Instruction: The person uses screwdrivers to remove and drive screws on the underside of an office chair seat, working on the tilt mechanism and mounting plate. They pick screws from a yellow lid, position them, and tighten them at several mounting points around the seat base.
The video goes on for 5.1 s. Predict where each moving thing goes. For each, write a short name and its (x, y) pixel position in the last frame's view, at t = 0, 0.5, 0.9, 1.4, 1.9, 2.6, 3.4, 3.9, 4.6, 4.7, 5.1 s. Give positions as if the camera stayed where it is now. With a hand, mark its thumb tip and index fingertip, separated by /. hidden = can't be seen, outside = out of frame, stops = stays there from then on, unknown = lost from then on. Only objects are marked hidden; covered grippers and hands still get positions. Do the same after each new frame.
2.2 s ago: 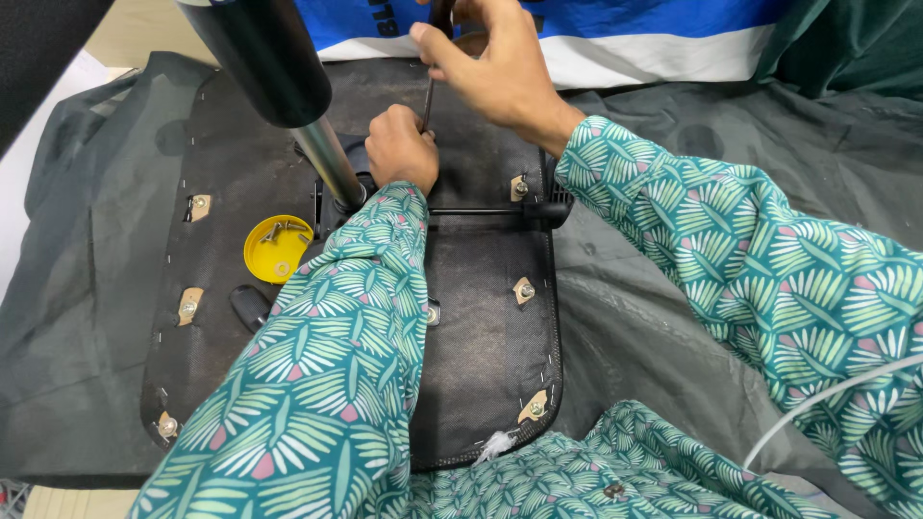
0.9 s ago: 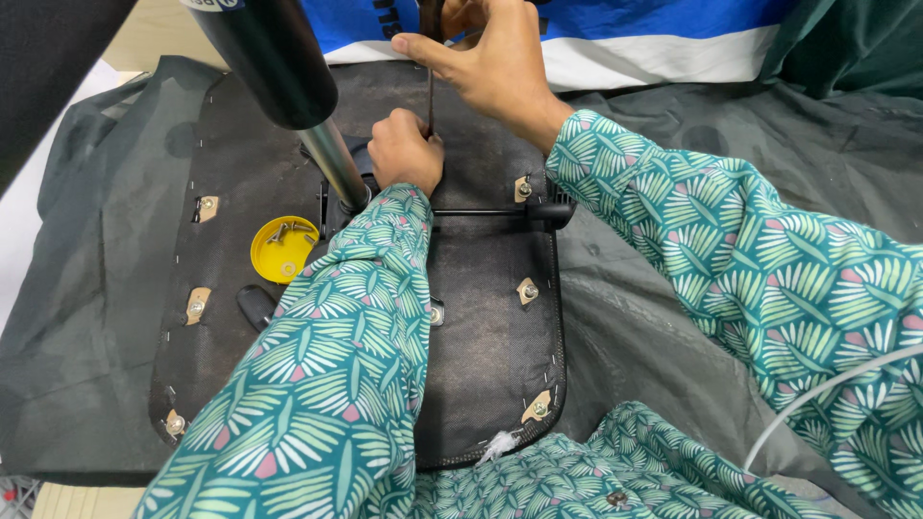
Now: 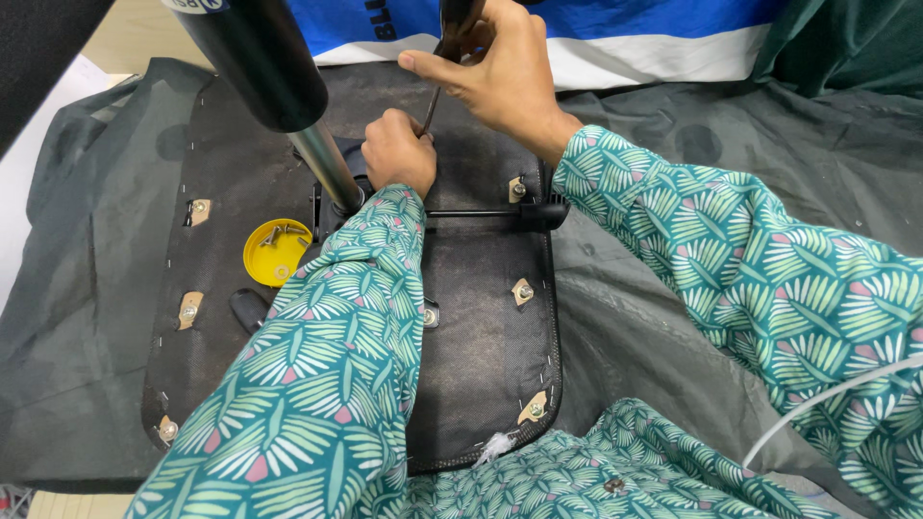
large black-handled screwdriver: (450, 40) (520, 23) (515, 44) (533, 33) (559, 54) (564, 68) (569, 71) stops
right hand: (405, 57)/(452, 49) (499, 24)/(494, 25) (493, 63)/(491, 56) (507, 30)/(501, 27) (544, 7)/(547, 43) (552, 43)/(547, 35) (558, 44)/(553, 34) (553, 48)/(548, 37) stops

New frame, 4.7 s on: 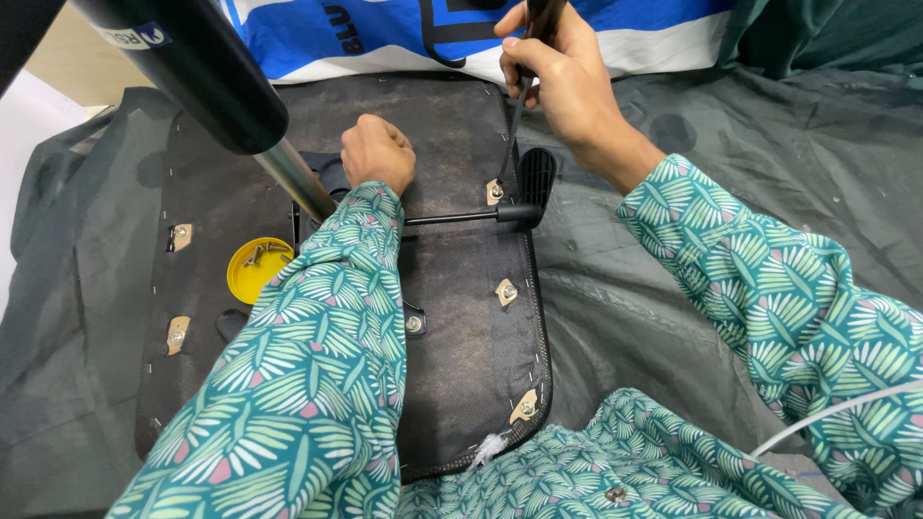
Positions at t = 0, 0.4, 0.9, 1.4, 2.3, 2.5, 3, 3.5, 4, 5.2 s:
large black-handled screwdriver: (529, 66) (527, 70) (526, 68) (558, 63) (534, 82) (543, 96) (521, 81) (531, 94) (519, 121) (509, 144)
left hand: (404, 150)/(405, 146) (402, 147)/(384, 146) (389, 150)/(390, 142) (478, 171)/(483, 155) (501, 200)/(494, 186) (504, 200)/(500, 186) (502, 200)/(496, 186) (501, 201)/(496, 188) (505, 191)/(497, 179) (504, 183)/(488, 179)
right hand: (512, 41)/(507, 33) (510, 44)/(505, 35) (509, 45)/(504, 35) (542, 20)/(551, 18) (507, 97)/(515, 84) (490, 101)/(526, 88) (501, 101)/(508, 82) (494, 103)/(527, 83) (520, 148)/(531, 138) (514, 176)/(526, 172)

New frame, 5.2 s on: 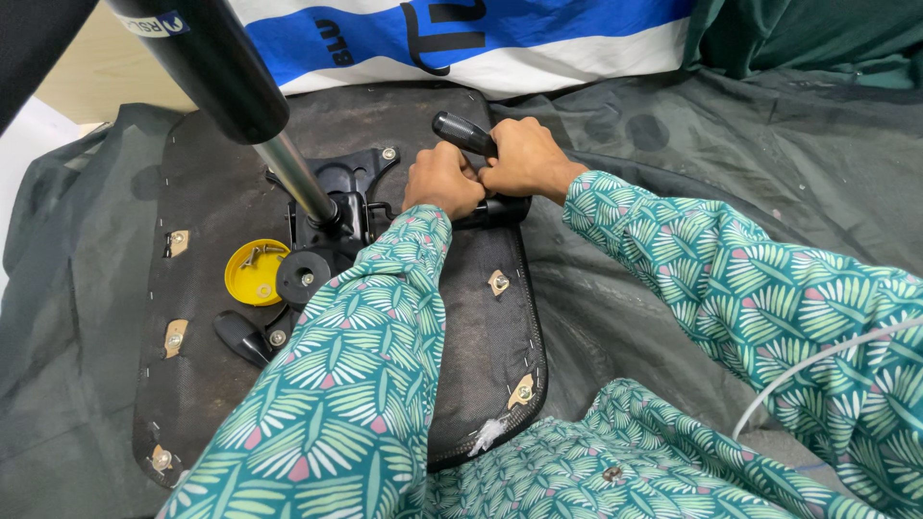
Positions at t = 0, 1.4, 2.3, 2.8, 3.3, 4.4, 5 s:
large black-handled screwdriver: (487, 144) (488, 148) (487, 149) (486, 131) (517, 59) (511, 69) (530, 74)
left hand: (484, 182)/(469, 179) (480, 190)/(468, 172) (477, 189)/(467, 172) (480, 195)/(471, 176) stops
right hand: (494, 175)/(505, 171) (493, 171)/(499, 168) (491, 171)/(496, 168) (476, 147)/(488, 152) (503, 29)/(502, 39) (493, 82)/(488, 71) (519, 62)/(524, 48)

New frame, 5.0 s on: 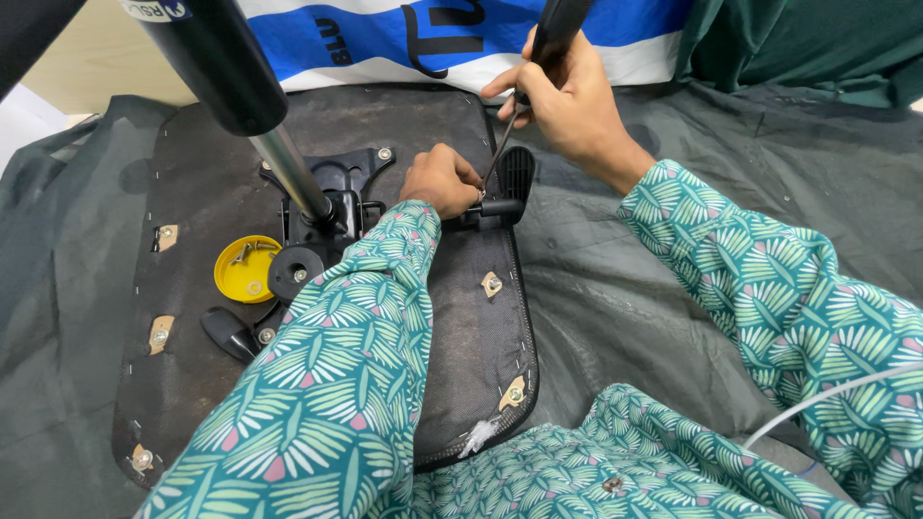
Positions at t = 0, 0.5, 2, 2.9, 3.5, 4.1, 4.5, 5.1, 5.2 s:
large black-handled screwdriver: (534, 75) (533, 78) (525, 87) (499, 77) (505, 80) (497, 85) (505, 84) (543, 52) (554, 53)
left hand: (477, 197)/(478, 183) (478, 198)/(479, 185) (471, 203)/(474, 189) (475, 206)/(476, 192) (477, 204)/(473, 192) (477, 205)/(476, 192) (478, 203)/(477, 193) (464, 186)/(471, 153) (460, 174)/(470, 145)
right hand: (524, 63)/(528, 50) (522, 64)/(526, 53) (483, 99)/(518, 69) (482, 87)/(480, 70) (488, 96)/(493, 80) (479, 101)/(482, 77) (499, 99)/(491, 70) (532, 56)/(535, 36) (552, 51)/(552, 39)

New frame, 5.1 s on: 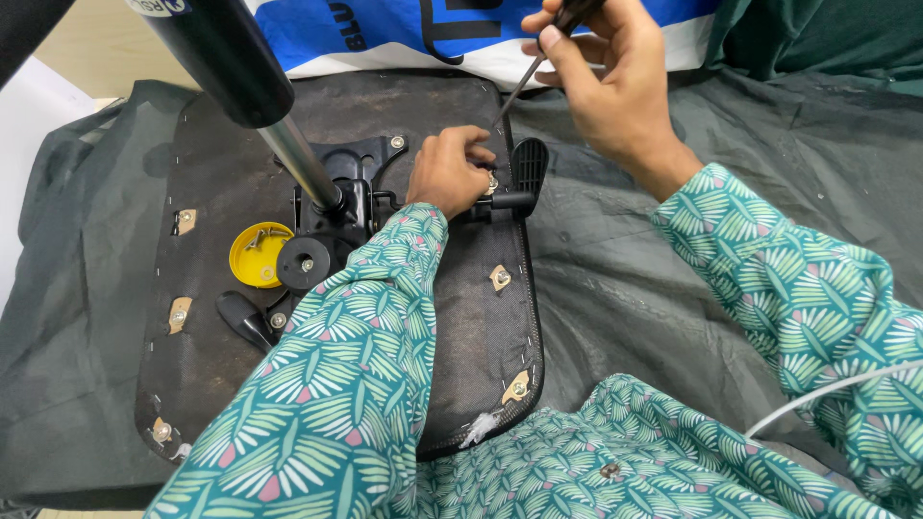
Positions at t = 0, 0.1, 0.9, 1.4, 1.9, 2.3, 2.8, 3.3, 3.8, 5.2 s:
large black-handled screwdriver: (560, 29) (571, 29) (560, 185) (558, 199) (527, 208) (543, 211) (523, 228) (509, 219) (518, 220) (525, 204)
left hand: (476, 170)/(483, 136) (472, 157)/(483, 128) (494, 293)/(491, 267) (495, 297)/(488, 282) (503, 297)/(492, 286) stops
right hand: (548, 33)/(552, 12) (569, 28)/(569, 14) (546, 197)/(542, 186) (546, 214)/(540, 203) (508, 233)/(493, 227) (491, 256)/(502, 235) (508, 272)/(497, 237) (504, 258)/(486, 214) (487, 260)/(492, 214) (511, 248)/(498, 206)

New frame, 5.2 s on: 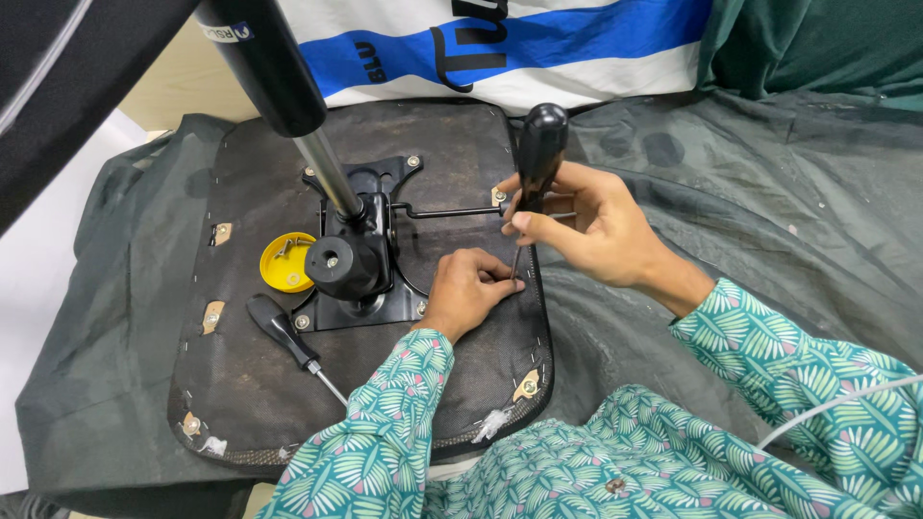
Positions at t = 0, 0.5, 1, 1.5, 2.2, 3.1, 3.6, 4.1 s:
large black-handled screwdriver: (534, 187) (559, 158) (553, 244) (540, 256) (578, 153) (567, 178) (553, 180) (539, 188)
left hand: (520, 284)/(510, 273) (520, 288)/(509, 268) (516, 282)/(506, 269) (511, 279)/(506, 264) stops
right hand: (521, 225)/(510, 191) (542, 185)/(536, 163) (532, 267)/(538, 267) (527, 274)/(519, 266) (561, 153)/(555, 158) (542, 182)/(545, 180) (535, 199)/(525, 190) (515, 215)/(513, 200)

